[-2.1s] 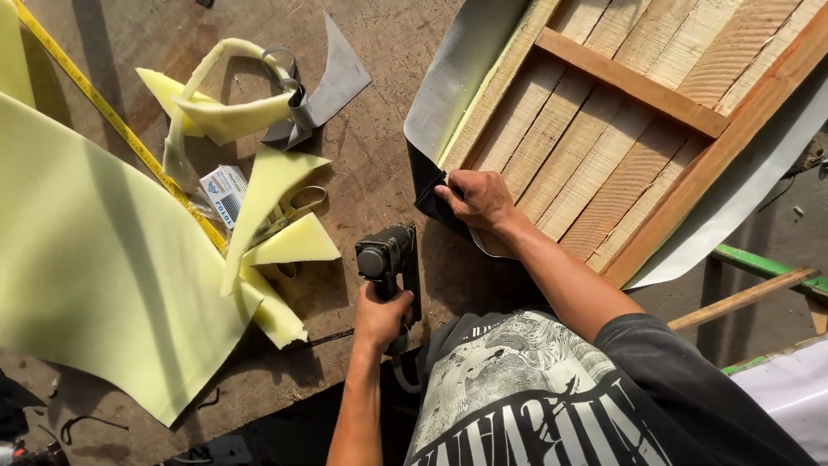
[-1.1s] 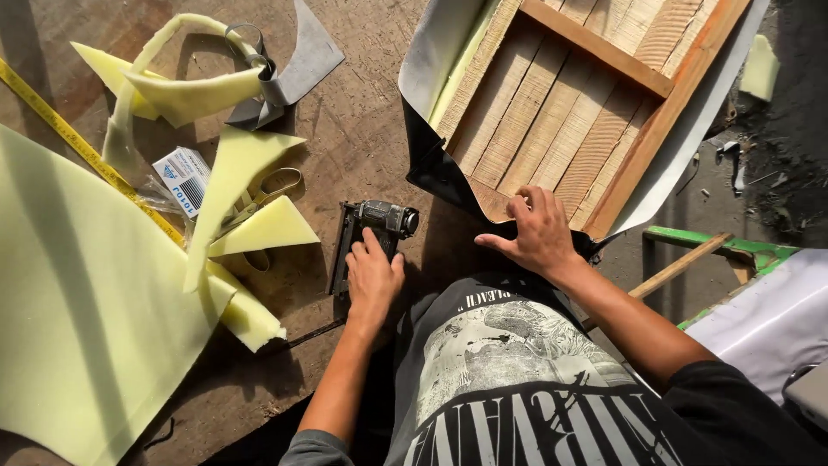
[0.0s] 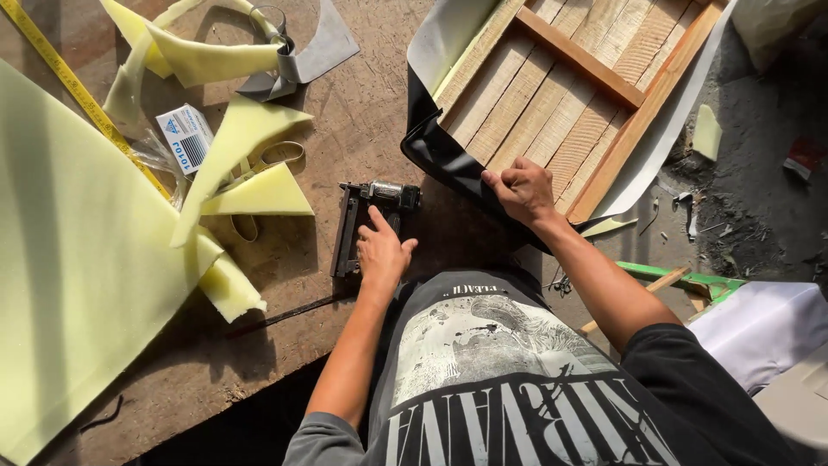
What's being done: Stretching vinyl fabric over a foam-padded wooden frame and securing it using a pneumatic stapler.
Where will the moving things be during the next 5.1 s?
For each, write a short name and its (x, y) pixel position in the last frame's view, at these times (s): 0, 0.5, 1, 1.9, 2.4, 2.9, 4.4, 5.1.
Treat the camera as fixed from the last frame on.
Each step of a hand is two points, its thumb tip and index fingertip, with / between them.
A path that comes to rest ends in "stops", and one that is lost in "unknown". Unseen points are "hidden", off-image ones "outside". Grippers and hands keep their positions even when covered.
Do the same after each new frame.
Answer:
wooden seat frame with foam and black vinyl cover: (576, 65) (579, 79) (559, 84) (569, 87) (561, 87) (581, 63) stops
black pneumatic stapler: (373, 223) (432, 206) (483, 201) (516, 228) (545, 252) (536, 231) (442, 190) (413, 255)
left hand: (417, 234)/(373, 203) (436, 246)/(435, 245) (482, 245)/(492, 248) (518, 270)/(520, 259) (552, 287)/(539, 277) (537, 273)/(531, 259) (182, 208)/(190, 211) (413, 212)/(413, 208)
right hand: (488, 174)/(511, 193) (485, 185)/(506, 198) (476, 191)/(492, 202) (504, 214)/(507, 214) (504, 218)/(505, 217) (547, 178)/(539, 190) (504, 219)/(461, 193) (392, 268)/(386, 210)

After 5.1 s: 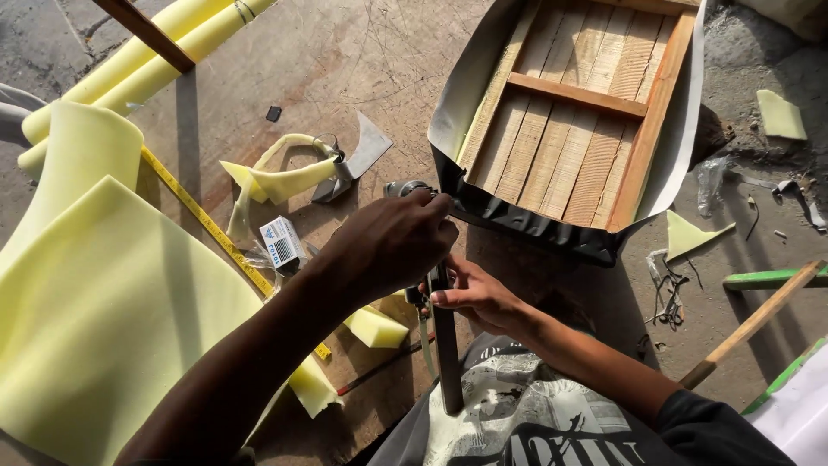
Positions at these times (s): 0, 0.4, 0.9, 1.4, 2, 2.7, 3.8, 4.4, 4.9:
wooden seat frame with foam and black vinyl cover: (574, 98) (574, 98) (574, 98) (574, 98) (559, 118) (562, 113) (580, 110) (593, 117) (626, 55)
black pneumatic stapler: (433, 278) (436, 273) (430, 294) (431, 289) (535, 246) (580, 255) (429, 273) (399, 265) (399, 265)
left hand: (430, 247)/(429, 243) (441, 281)/(460, 218) (428, 243)/(417, 240) (443, 307)/(428, 305) (552, 281)/(557, 288) (587, 285)/(582, 272) (440, 300)/(437, 281) (418, 175)/(393, 171) (489, 149)/(483, 158)
right hand: (431, 302)/(418, 256) (436, 295)/(413, 265) (430, 321)/(411, 296) (527, 275)/(510, 242) (532, 252)/(539, 246) (538, 249)/(542, 246) (644, 226)/(654, 217) (742, 196)/(738, 183) (641, 14)/outside

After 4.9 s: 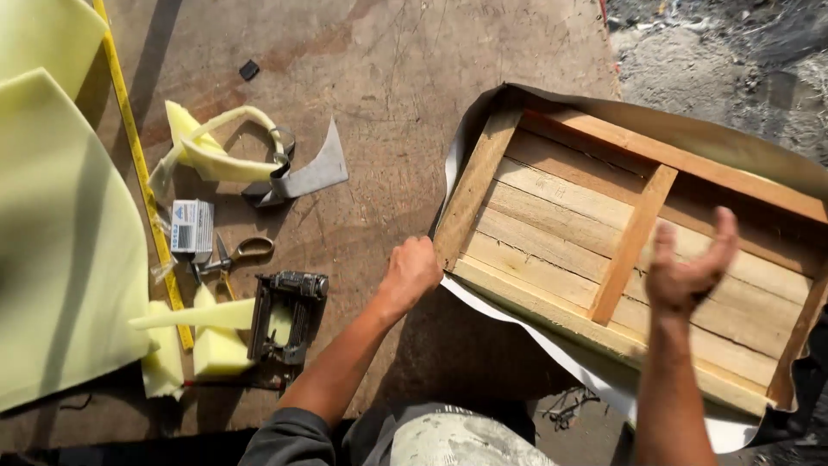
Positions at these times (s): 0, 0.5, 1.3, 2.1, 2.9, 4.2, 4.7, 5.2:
wooden seat frame with foam and black vinyl cover: (634, 246) (568, 259) (581, 270) (621, 267) (643, 296) (575, 251) (568, 254) (553, 257)
black pneumatic stapler: (288, 315) (288, 315) (288, 315) (289, 298) (426, 364) (348, 351) stops
left hand: (432, 256)/(426, 256) (441, 365)/(447, 382) (503, 367)/(502, 378) (305, 320)/(279, 292) (413, 398)/(410, 394) (401, 315)/(397, 315) (439, 294)/(438, 293) (451, 292)/(444, 272)
right hand: (669, 227)/(714, 222) (454, 279)/(484, 246) (489, 286)/(495, 257) (463, 320)/(480, 326) (471, 329)/(483, 333) (435, 276)/(448, 258) (456, 279)/(464, 266) (451, 300)/(470, 292)

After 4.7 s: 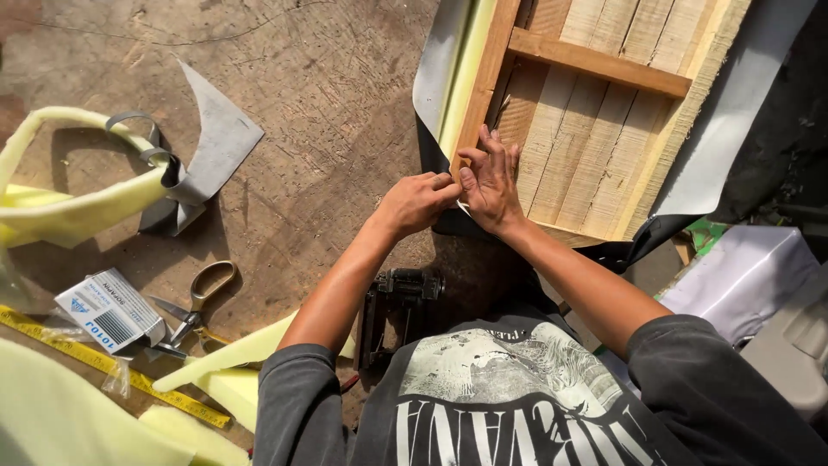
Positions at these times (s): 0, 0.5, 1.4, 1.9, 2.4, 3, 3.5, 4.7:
wooden seat frame with foam and black vinyl cover: (598, 67) (563, 76) (618, 40) (610, 46) (596, 50) (637, 40) (629, 63) (604, 41)
black pneumatic stapler: (396, 313) (396, 313) (390, 309) (390, 294) (457, 248) (413, 283) (429, 299) (500, 260)
left hand: (454, 199)/(451, 199) (468, 189)/(450, 174) (461, 258)/(415, 257) (426, 299)/(385, 301) (488, 262)/(476, 260) (440, 280)/(402, 271) (510, 185)/(508, 176) (511, 281)/(509, 287)
right hand: (461, 173)/(458, 155) (460, 198)/(469, 180) (458, 173)/(489, 172) (450, 178)/(478, 181) (449, 178)/(472, 186) (518, 214)/(538, 198) (538, 214)/(561, 214) (513, 200)/(532, 204)

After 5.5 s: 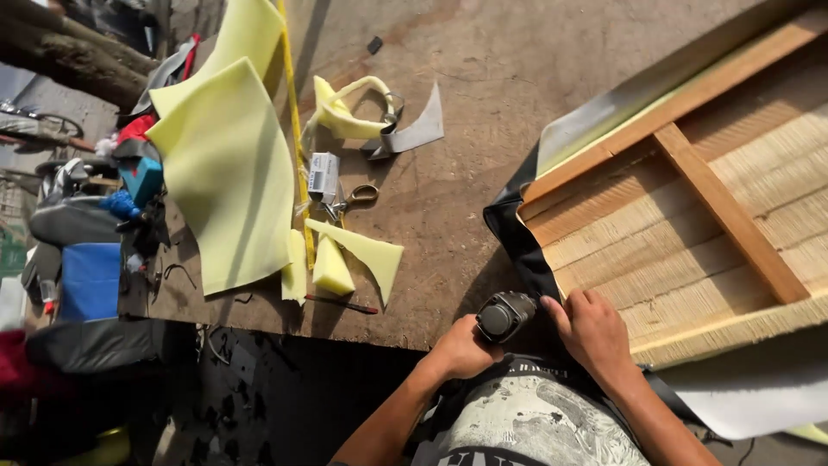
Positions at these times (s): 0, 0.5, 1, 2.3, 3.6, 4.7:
wooden seat frame with foam and black vinyl cover: (727, 214) (719, 209) (720, 210) (708, 208) (721, 230) (718, 227)
black pneumatic stapler: (505, 317) (458, 312) (470, 309) (474, 311) (515, 311) (410, 278)
left hand: (499, 348)/(501, 339) (468, 336)/(457, 319) (470, 335)/(466, 316) (477, 339)/(468, 322) (506, 336)/(495, 343) (554, 193)/(537, 189)
right hand: (539, 303)/(567, 315) (539, 320)/(572, 327) (551, 308)/(575, 321) (556, 309)/(581, 325) (549, 283)/(562, 304) (800, 404)/outside

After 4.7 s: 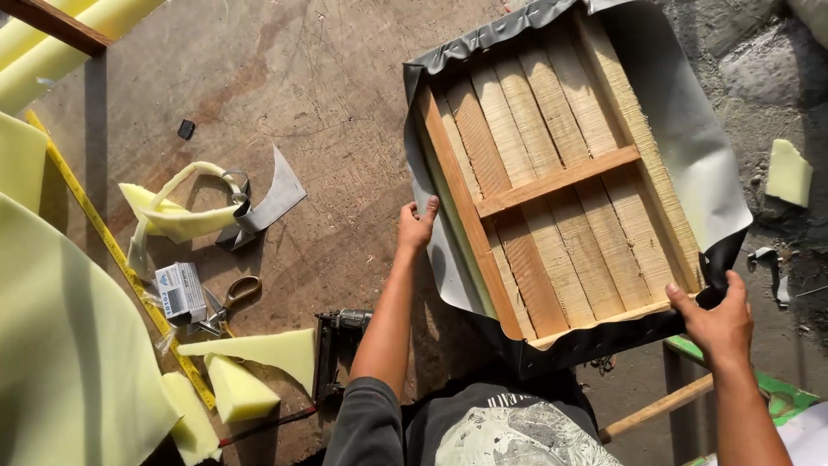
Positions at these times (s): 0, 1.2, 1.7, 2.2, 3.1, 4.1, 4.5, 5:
wooden seat frame with foam and black vinyl cover: (559, 184) (540, 192) (534, 192) (540, 205) (522, 224) stops
black pneumatic stapler: (343, 349) (343, 349) (343, 349) (343, 349) (343, 349) (450, 336) (448, 354) (312, 351)
left hand: (430, 207)/(413, 210) (483, 264)/(483, 284) (485, 265)/(482, 266) (474, 245)/(468, 244) (446, 287)/(440, 286) (452, 363)/(451, 374) (454, 389)/(448, 381) (333, 336)/(299, 336)
right hand: (672, 284)/(736, 271) (492, 237)/(524, 207) (501, 285)/(515, 271) (512, 258)/(541, 268) (481, 299)/(509, 313) (476, 296)/(499, 309) (491, 263)/(523, 258) (527, 238)/(516, 207)

